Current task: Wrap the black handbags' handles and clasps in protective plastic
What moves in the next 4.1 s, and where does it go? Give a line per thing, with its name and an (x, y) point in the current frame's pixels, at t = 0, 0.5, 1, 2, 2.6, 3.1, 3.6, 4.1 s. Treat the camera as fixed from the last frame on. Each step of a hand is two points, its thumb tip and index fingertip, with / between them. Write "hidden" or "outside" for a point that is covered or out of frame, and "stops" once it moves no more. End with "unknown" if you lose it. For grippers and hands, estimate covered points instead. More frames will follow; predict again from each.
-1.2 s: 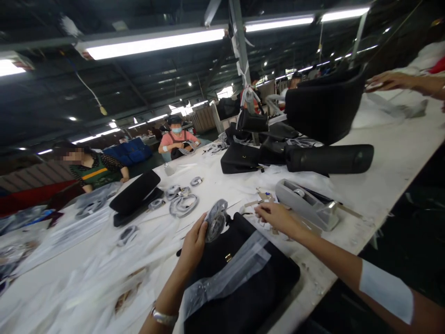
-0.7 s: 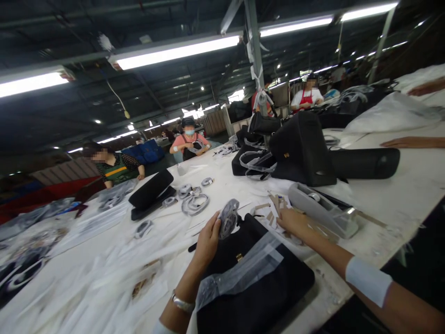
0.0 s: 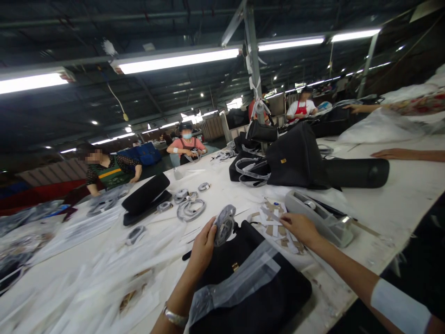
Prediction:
brown and white paper strip: hidden hidden hidden hidden hidden (276, 226) (227, 228) (220, 227)
right hand: (282, 220)/(280, 222) (284, 234)/(282, 234) (284, 235)/(281, 229) (281, 229)/(281, 233) (287, 236)/(287, 238) (287, 230)/(285, 233) (224, 225)/(223, 230) (221, 226)/(217, 224)

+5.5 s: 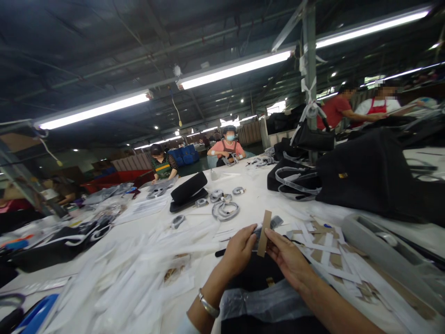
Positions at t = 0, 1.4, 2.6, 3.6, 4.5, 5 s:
brown and white paper strip: (264, 233) (276, 244) (256, 230) (259, 238) (256, 238) (254, 238)
left hand: (256, 237)/(258, 225) (251, 226)/(253, 217) (262, 237)/(243, 215) (256, 244)/(258, 235) (253, 252)/(255, 232) (257, 244)/(255, 236)
right hand: (266, 231)/(263, 229) (276, 245)/(273, 244) (264, 232)/(257, 233) (261, 241)/(257, 236) (259, 243)/(255, 238) (263, 244)/(257, 240)

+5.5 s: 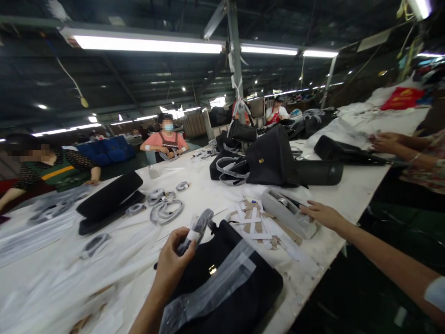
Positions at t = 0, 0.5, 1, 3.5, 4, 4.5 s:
coiled plastic-wrapped bag handles: (196, 231) (192, 232) (197, 229) (198, 235) (204, 244) (188, 238)
brown and white paper strip: (193, 236) (190, 234) (189, 234) (192, 240) (199, 245) hidden
small piece of clear tape: hidden (317, 219) (281, 229) (192, 239) hidden hidden
left hand: (195, 240)/(189, 232) (192, 237)/(186, 231) (190, 238)/(186, 232) (196, 246)/(190, 237) (203, 253)/(199, 229) (181, 233)/(185, 206)
right hand: (302, 206)/(303, 210) (319, 216)/(315, 218) (284, 232)/(282, 233) (193, 235)/(208, 211) (212, 247)/(210, 228) (217, 253)/(212, 235)

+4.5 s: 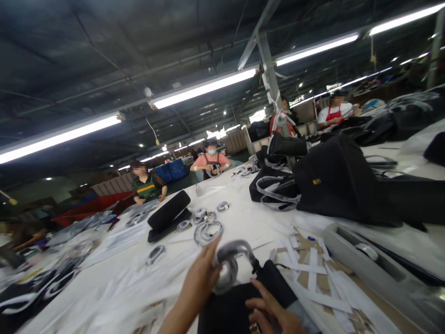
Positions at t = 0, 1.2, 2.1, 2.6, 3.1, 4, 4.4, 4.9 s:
black handbag with gold clasp: (254, 311) outside (277, 314) (263, 323) stops
coiled plastic-wrapped bag handles: (227, 267) (229, 243) stops
brown hang tag with string: hidden hidden hidden hidden hidden (132, 327) (177, 305) (212, 295)
left hand: (215, 266)/(220, 236) outside outside unknown
right hand: (256, 308)/(249, 278) outside (207, 306)/(205, 292) unknown

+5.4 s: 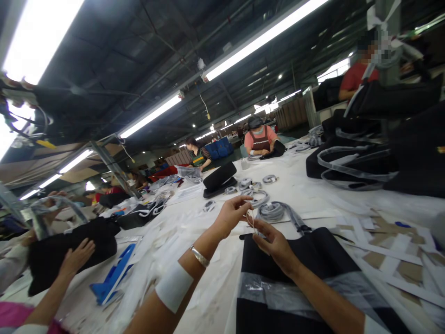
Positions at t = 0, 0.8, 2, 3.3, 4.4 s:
brown hang tag with string: (259, 233) (265, 249) (271, 240) (261, 232) (236, 251)
left hand: (254, 204)/(255, 200) (259, 205)/(259, 201) (267, 232)/(269, 229) (262, 229)/(258, 214) (238, 251)/(236, 245)
right hand: (253, 234)/(251, 221) (258, 228)/(254, 226) (265, 229)/(265, 239) (261, 229)/(257, 227) (268, 224)/(264, 220)

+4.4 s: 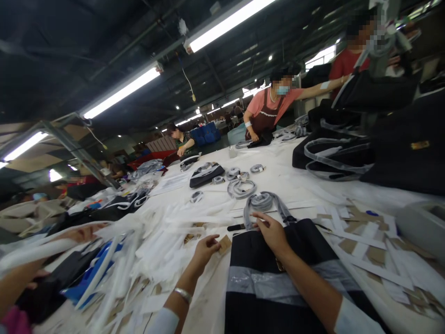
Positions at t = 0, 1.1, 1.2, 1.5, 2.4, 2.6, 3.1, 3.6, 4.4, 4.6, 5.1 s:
brown hang tag with string: (225, 245) (238, 238) (238, 236) (245, 231) (245, 231) (245, 231) (245, 231) (245, 231) (245, 231) hidden hidden
left hand: (226, 245)/(224, 238) (250, 258)/(251, 243) (248, 257)/(252, 243) (271, 273)/(279, 253) (296, 319)/(292, 276) (299, 324)/(292, 278) (301, 323)/(292, 279) (257, 236)/(266, 242) (279, 262)/(278, 236) (282, 264)/(278, 235) (274, 240)/(273, 227)
right hand: (257, 219)/(253, 214) (253, 202)/(247, 201) (274, 212)/(269, 209) (323, 241)/(320, 226) (262, 230)/(269, 233) (263, 233)/(268, 232) (262, 217)/(262, 217) (278, 244)/(276, 246) (291, 250)/(278, 245) (292, 248)/(281, 248) (287, 245)/(274, 236)

